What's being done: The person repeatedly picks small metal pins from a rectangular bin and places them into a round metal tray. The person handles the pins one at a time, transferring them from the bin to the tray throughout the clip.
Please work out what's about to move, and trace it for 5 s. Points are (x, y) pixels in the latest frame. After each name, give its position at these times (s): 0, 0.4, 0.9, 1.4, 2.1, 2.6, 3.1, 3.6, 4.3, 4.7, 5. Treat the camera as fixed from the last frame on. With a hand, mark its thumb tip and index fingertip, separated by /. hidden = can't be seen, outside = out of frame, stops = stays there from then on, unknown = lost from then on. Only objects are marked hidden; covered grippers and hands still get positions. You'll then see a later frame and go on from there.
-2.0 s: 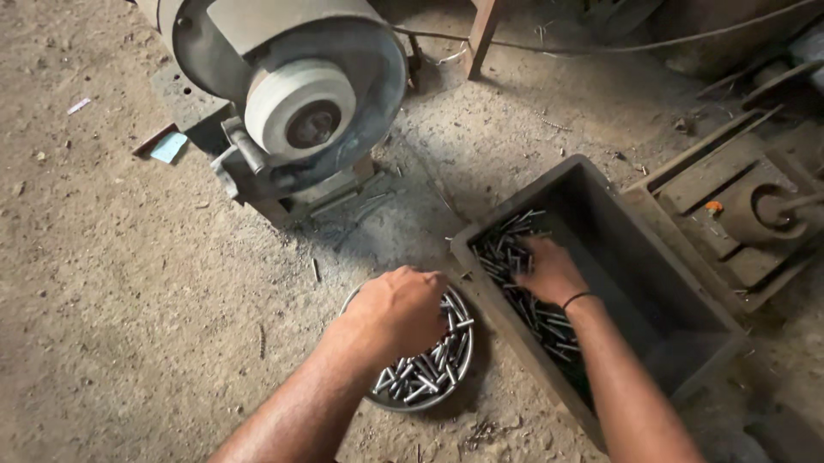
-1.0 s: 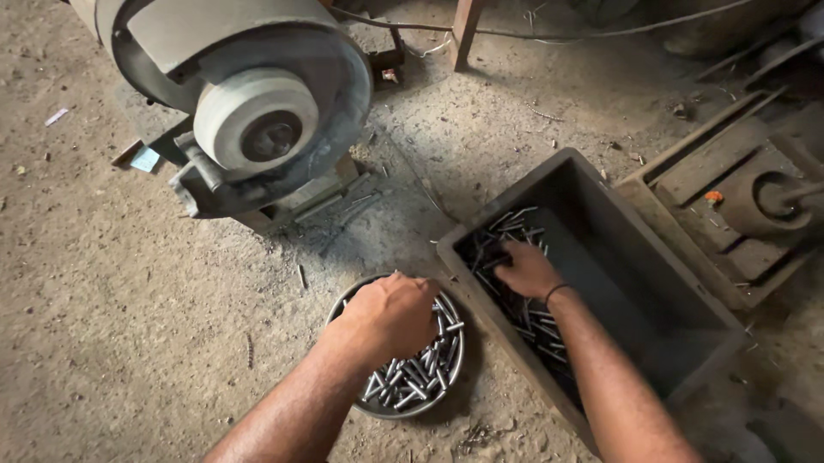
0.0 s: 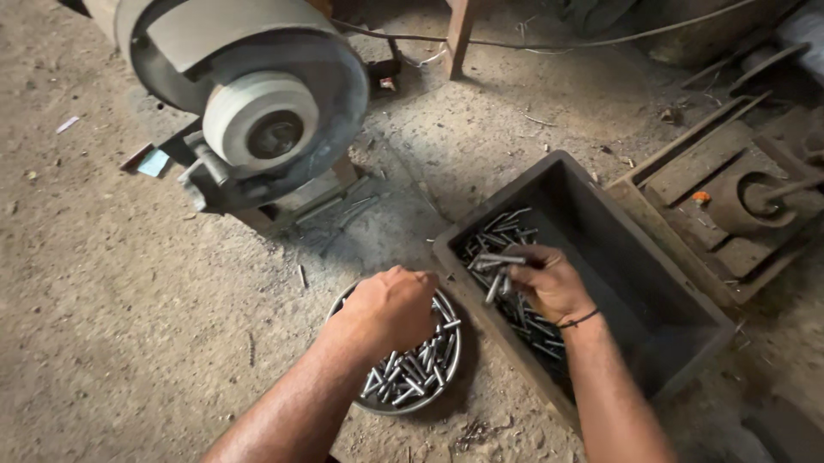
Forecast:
handful of small metal pins: (498, 270) (428, 317) hidden hidden hidden hidden hidden hidden hidden hidden hidden
handful of small metal pins: hidden hidden hidden (514, 291) (538, 295) (438, 328) hidden hidden hidden hidden hidden
handful of small metal pins: hidden hidden hidden hidden hidden hidden hidden hidden (573, 327) (592, 320) (546, 295)
left hand: (425, 313)/(420, 299) (405, 304)/(400, 291) (404, 307)/(403, 292) (410, 310)/(408, 296) (422, 313)/(423, 297) (418, 312)/(418, 294) (414, 312)/(412, 298) (424, 316)/(421, 302) (432, 317)/(431, 300) stops
right hand: (514, 270)/(509, 255) (419, 324)/(415, 315) (534, 313)/(514, 273) (510, 304)/(513, 273) (545, 289)/(544, 276) (419, 344)/(418, 324) (529, 305)/(539, 287) (531, 295)/(531, 288) (588, 338)/(579, 327) (598, 326)/(596, 312) (553, 300)/(554, 299)

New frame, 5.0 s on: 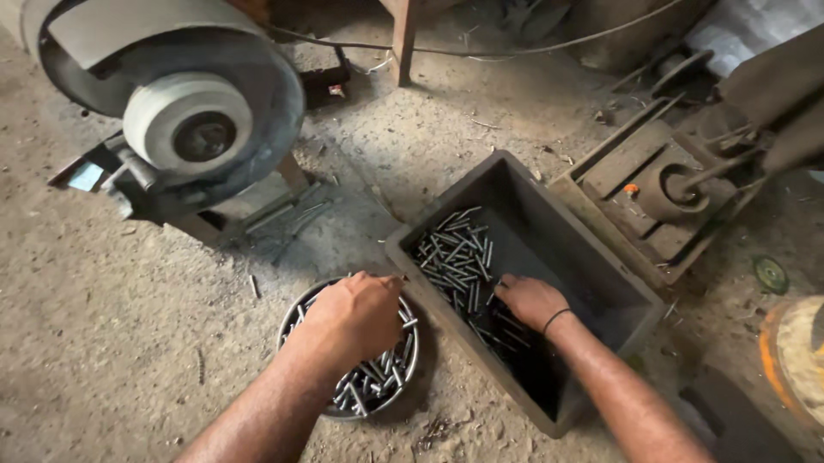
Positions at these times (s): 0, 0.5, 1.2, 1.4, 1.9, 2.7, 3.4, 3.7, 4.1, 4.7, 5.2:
handful of small metal pins: (500, 291) (528, 299) (502, 255) (491, 264) (520, 246) (491, 250) (493, 248) (415, 292) hidden hidden hidden
left hand: (380, 317)/(385, 303) (381, 318)/(385, 299) (367, 310)/(370, 299) (366, 308)/(368, 300) (356, 314)/(361, 300) (366, 316)/(369, 304) (377, 314)/(380, 298) (366, 308)/(371, 299) (357, 311)/(360, 301) (353, 313)/(358, 298) (365, 317)/(362, 306)
right hand: (505, 295)/(507, 294) (534, 304)/(530, 290) (491, 262)/(494, 247) (482, 277)/(493, 256) (510, 251)/(517, 234) (484, 261)/(487, 233) (496, 259)/(491, 245) (418, 296)/(408, 284) (482, 239)/(487, 228) (476, 283)/(480, 239) (461, 271)/(463, 231)

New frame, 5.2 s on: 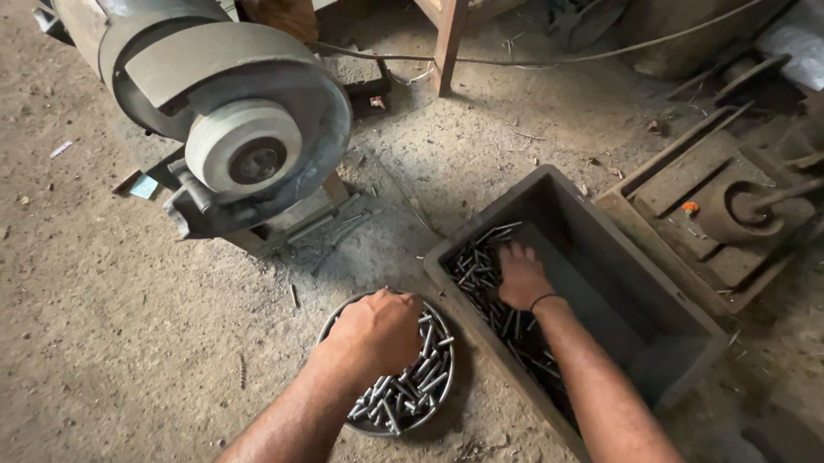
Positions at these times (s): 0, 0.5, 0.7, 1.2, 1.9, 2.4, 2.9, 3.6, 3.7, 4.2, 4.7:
handful of small metal pins: hidden (493, 260) (505, 260) (505, 273) (419, 357) hidden hidden hidden hidden hidden hidden
handful of small metal pins: hidden hidden hidden hidden hidden (539, 251) (525, 279) (545, 263) (541, 262) (530, 260) (472, 290)
left hand: (405, 336)/(402, 324) (402, 333)/(402, 321) (397, 332)/(400, 319) (408, 334)/(408, 323) (382, 330)/(385, 318) (385, 327)/(387, 322) (389, 328)/(392, 317) (395, 324)/(399, 313) (390, 325)/(393, 321) (391, 326)/(392, 316) (394, 319)/(393, 322)
right hand: (500, 285)/(503, 244) (497, 264)/(496, 259) (506, 270)/(508, 246) (522, 261)/(505, 248) (411, 357)/(390, 323) (539, 256)/(539, 243) (527, 296)/(524, 263) (541, 258)/(542, 242) (537, 254)/(537, 241) (522, 258)/(530, 255) (480, 271)/(456, 277)

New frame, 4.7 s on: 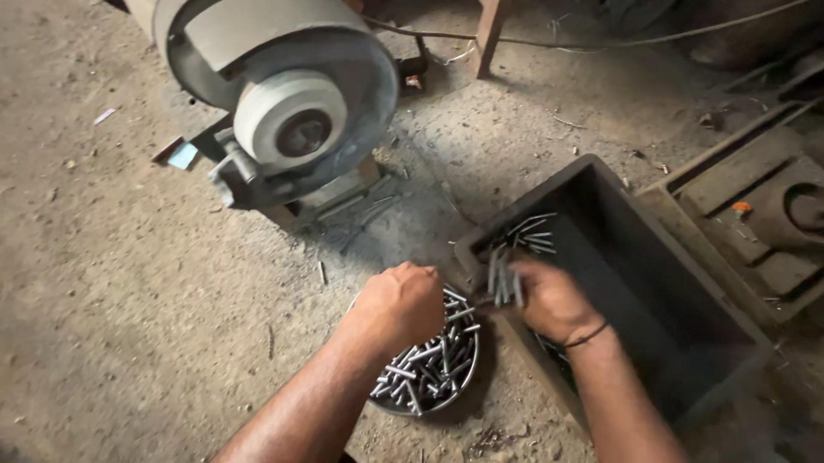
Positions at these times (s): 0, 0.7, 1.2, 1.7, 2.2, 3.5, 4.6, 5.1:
handful of small metal pins: hidden hidden hidden (573, 332) (573, 291) (543, 254) (457, 324) hidden
left hand: (425, 302)/(424, 305) (424, 311)/(424, 304) (443, 312)/(444, 302) (445, 312)/(450, 301) (441, 315)/(442, 304) (429, 317)/(427, 303) (427, 304)/(424, 293) (415, 305)/(417, 301)
right hand: (513, 260)/(488, 264) (497, 305)/(487, 284) (580, 356)/(577, 324) (588, 335)/(584, 319) (565, 293)/(577, 282) (549, 258)/(547, 255) (451, 287)/(433, 295) (472, 258)/(465, 261)

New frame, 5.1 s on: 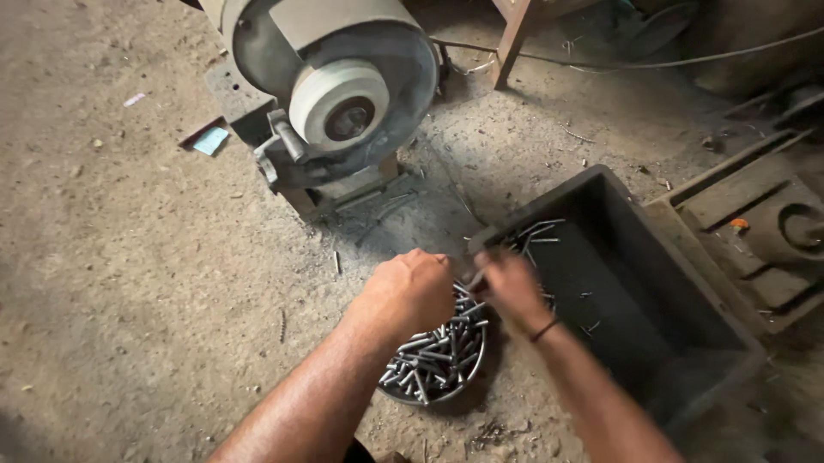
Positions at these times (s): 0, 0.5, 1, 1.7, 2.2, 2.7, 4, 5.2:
handful of small metal pins: hidden hidden (514, 275) (549, 277) (490, 298) (448, 308) hidden hidden
left hand: (433, 294)/(434, 292) (439, 301)/(437, 293) (436, 300)/(433, 292) (450, 303)/(449, 295) (481, 267)/(476, 264) (432, 307)/(424, 303) (496, 258)/(475, 274) (499, 262)/(480, 267)
right hand: (482, 260)/(475, 262) (526, 287)/(518, 249) (516, 286)/(510, 264) (554, 275)/(544, 257) (510, 273)/(476, 266) (449, 306)/(436, 299) (501, 283)/(498, 280) (499, 279)/(496, 268)

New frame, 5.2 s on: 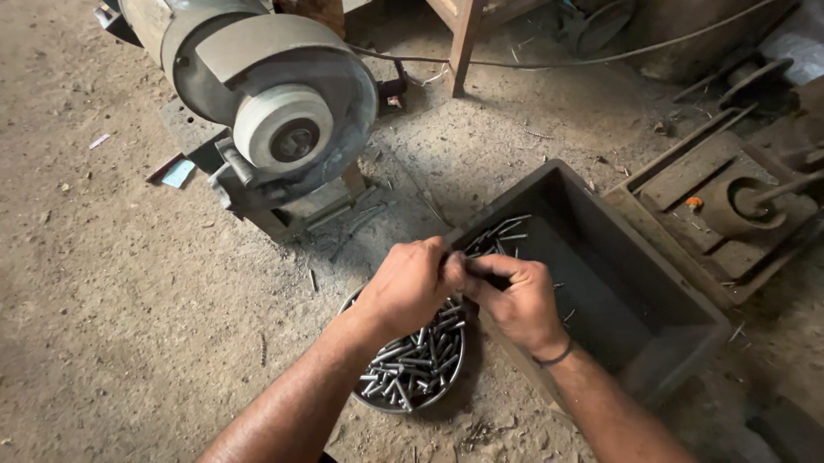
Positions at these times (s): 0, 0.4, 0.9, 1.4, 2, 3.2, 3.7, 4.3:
single small metal pin: (461, 261) (420, 231) hidden hidden hidden hidden hidden hidden
handful of small metal pins: hidden hidden hidden (496, 267) (526, 271) hidden hidden hidden
left hand: (458, 264)/(442, 271) (396, 209)/(384, 227) (439, 267)/(420, 252) (438, 270)/(426, 255) (433, 280)/(423, 266) (384, 303)/(371, 295) (383, 300)/(370, 294) (409, 266)/(409, 258)
right hand: (460, 280)/(457, 270) (478, 371)/(473, 349) (497, 274)/(492, 240) (495, 276)/(494, 265) (528, 282)/(521, 258) (385, 397)/(374, 342) (379, 374)/(377, 329) (425, 324)/(432, 301)

